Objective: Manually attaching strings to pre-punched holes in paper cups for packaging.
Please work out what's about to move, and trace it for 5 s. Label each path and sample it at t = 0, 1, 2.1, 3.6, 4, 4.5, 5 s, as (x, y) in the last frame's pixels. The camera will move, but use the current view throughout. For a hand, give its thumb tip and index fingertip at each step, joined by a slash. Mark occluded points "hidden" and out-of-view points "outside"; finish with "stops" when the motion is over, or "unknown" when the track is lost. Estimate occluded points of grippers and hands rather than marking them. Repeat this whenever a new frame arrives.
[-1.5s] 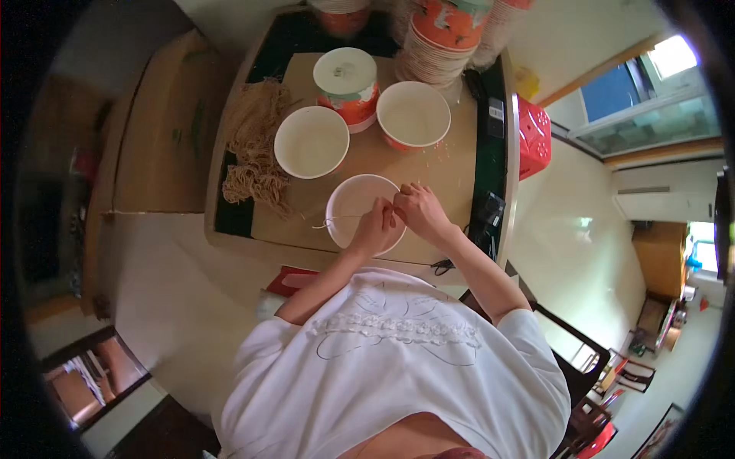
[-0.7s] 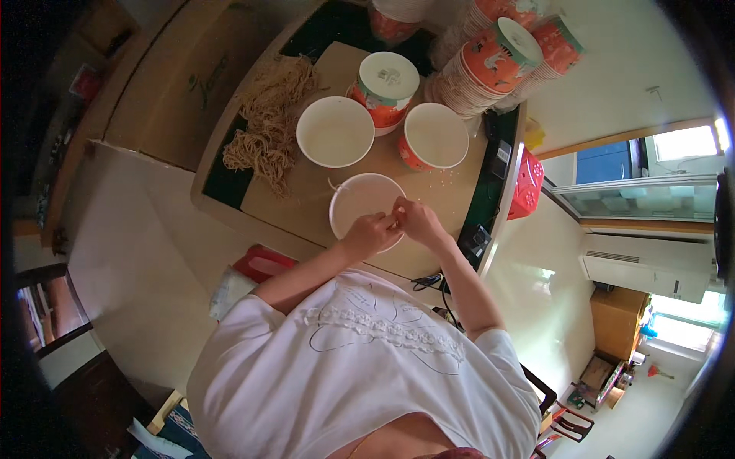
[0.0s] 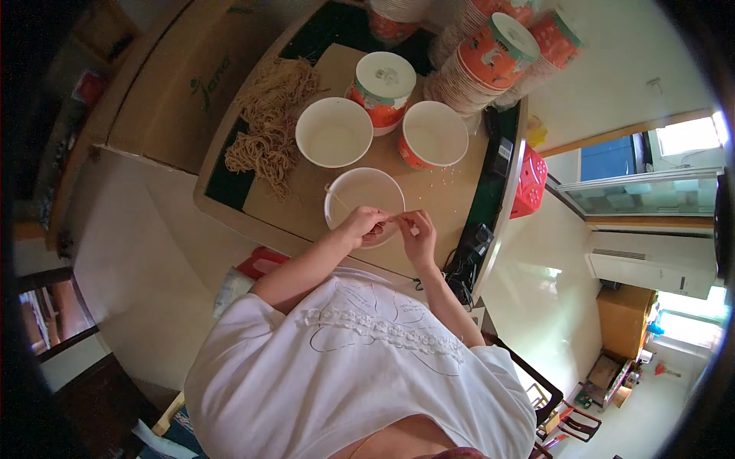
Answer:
tan string: (342, 203) (333, 200) (333, 199) (380, 212) (384, 212) (385, 213) (391, 219)
left hand: (388, 215)/(390, 221) (383, 206)/(386, 208) (383, 216)/(385, 213) (370, 201)/(368, 202) (380, 210)/(379, 210) (379, 214)/(378, 213) (388, 222)/(385, 221)

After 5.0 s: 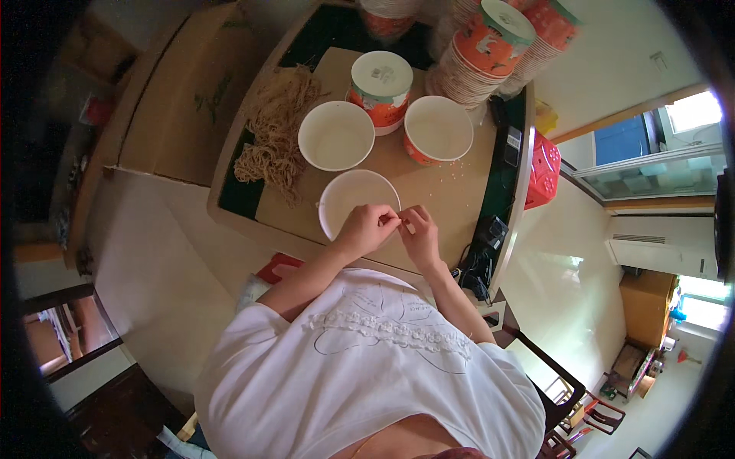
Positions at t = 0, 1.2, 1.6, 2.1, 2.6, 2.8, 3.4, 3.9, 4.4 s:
orange and green paper cup: (358, 207) (362, 225) (372, 216) (365, 229) (505, 66) (543, 5) (491, 30) (489, 35) (494, 43)
orange and green paper cup: (438, 131) (438, 131) (438, 131) (438, 131) (438, 131) (438, 131) (438, 131) (438, 131) (446, 154)
tan string: (400, 218) (403, 219) (401, 218) (403, 222) (524, 132) (562, 57) hidden hidden hidden
left hand: (396, 221)/(394, 220) (401, 227)/(397, 232) (393, 224)/(392, 227) (407, 239)/(403, 244) (484, 141)/(484, 133) (552, 66)/(555, 59) (505, 89)/(509, 81) (480, 142)/(486, 124) (272, 186)/(271, 183)
right hand: (400, 221)/(401, 217) (407, 224)/(407, 220) (420, 217)/(419, 212) (407, 223)/(408, 221) (550, 130)/(555, 129) (568, 43)/(580, 43) (518, 56)/(517, 48) (508, 31)/(500, 20) (440, 167)/(436, 152)

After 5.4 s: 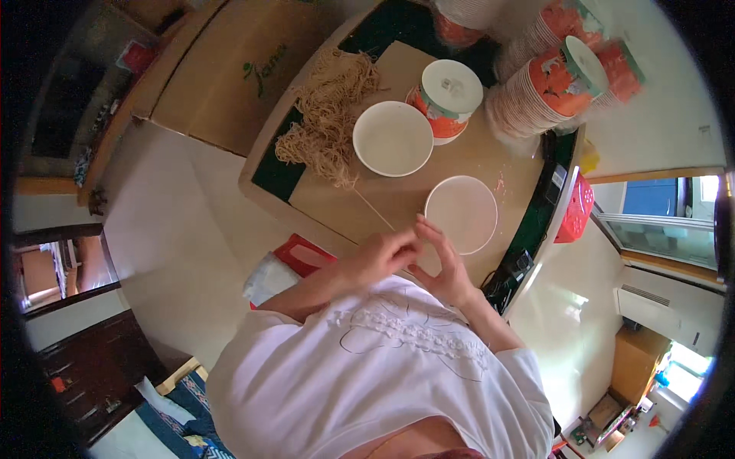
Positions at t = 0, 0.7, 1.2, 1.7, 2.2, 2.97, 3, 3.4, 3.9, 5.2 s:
orange and green paper cup: (461, 215) (461, 215) (461, 215) (461, 215) (433, 232) (439, 230) (439, 230) (439, 230) (432, 231) (434, 228)
tan string: (373, 210) (376, 224) (451, 270) (452, 268) (504, 273) (452, 274) (452, 274) (450, 277) stops
left hand: (405, 242)/(407, 238) (425, 262)/(438, 243) (451, 267)/(457, 261) (477, 238)/(477, 235) (414, 265)/(425, 256) (452, 269)/(447, 270) (452, 268)/(446, 270) (453, 266)/(448, 265) (455, 249)/(456, 243) (459, 248)/(457, 247)
right hand: (415, 264)/(421, 228) (408, 279)/(413, 243) (454, 277)/(460, 241) (486, 246)/(488, 246) (514, 261)/(515, 261) (453, 278)/(454, 275) (453, 277)/(454, 275) (455, 274)/(455, 272) (473, 255)/(472, 255) (464, 253)/(464, 249)

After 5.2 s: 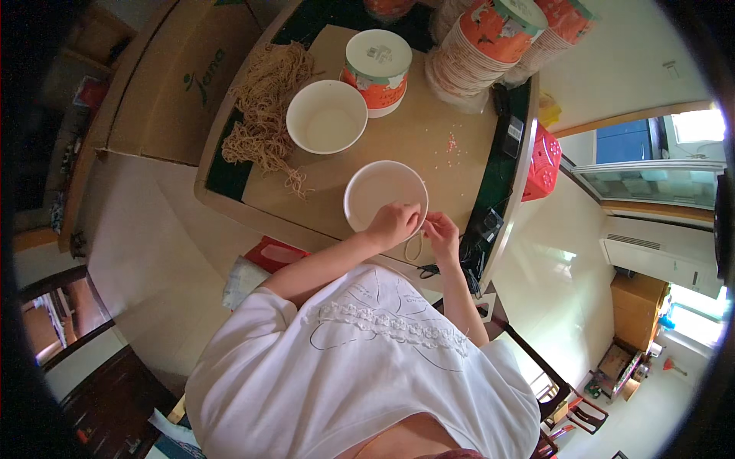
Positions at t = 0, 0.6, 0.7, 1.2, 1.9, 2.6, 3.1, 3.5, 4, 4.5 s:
tan string: (413, 251) (417, 213) (414, 208) (413, 211) (417, 206) (413, 204) (408, 204) stops
left hand: (416, 216)/(413, 216) (408, 208)/(409, 212) (408, 206)/(408, 209) (416, 220)/(408, 219) (412, 207)/(410, 211) (406, 203)/(409, 205) (404, 198)/(407, 203) stops
right hand: (424, 221)/(423, 217) (417, 215)/(415, 207) (418, 209)/(416, 203) (422, 204)/(422, 202) (422, 213)/(422, 209) (417, 212)/(417, 205) (414, 208)/(414, 206) stops

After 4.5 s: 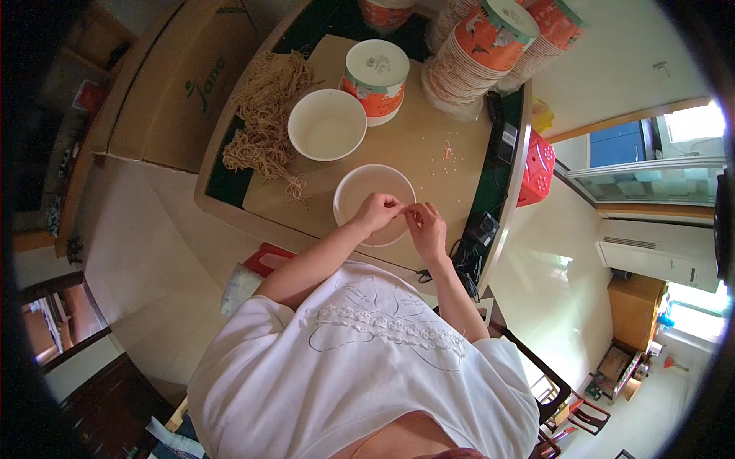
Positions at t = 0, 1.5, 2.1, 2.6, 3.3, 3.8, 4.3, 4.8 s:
left hand: (403, 206)/(401, 212) (396, 212)/(393, 211) (400, 213)/(397, 209) (392, 209)/(389, 211) (393, 207)/(392, 203) (393, 207)/(393, 197) (393, 203)/(392, 196) (397, 204)/(396, 201)

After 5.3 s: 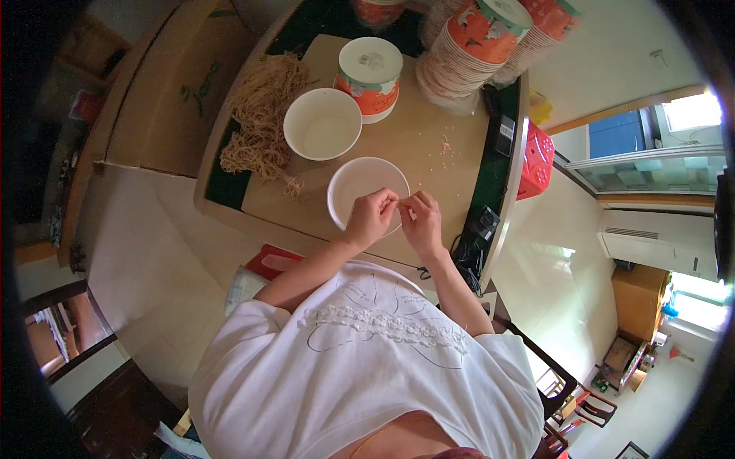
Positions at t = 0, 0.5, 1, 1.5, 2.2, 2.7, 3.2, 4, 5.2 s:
tan string: (399, 202) (409, 213) (409, 225) (418, 266) (388, 212) (392, 193) (408, 190) (380, 210) (395, 206)
left hand: (397, 202)/(394, 201) (405, 227)/(399, 228) (414, 251)/(409, 249) (403, 267)/(400, 265) (368, 188)/(366, 188) (373, 210)/(372, 210) (368, 218)/(367, 217) (410, 225)/(413, 222) (402, 209)/(405, 197)
right hand: (401, 207)/(404, 207) (413, 211)/(413, 210) (410, 217)/(412, 212) (415, 201)/(418, 187) (416, 247)/(419, 232) (413, 189)/(410, 183) (446, 178)/(444, 176) (420, 228)/(413, 222) (418, 202)/(414, 202)

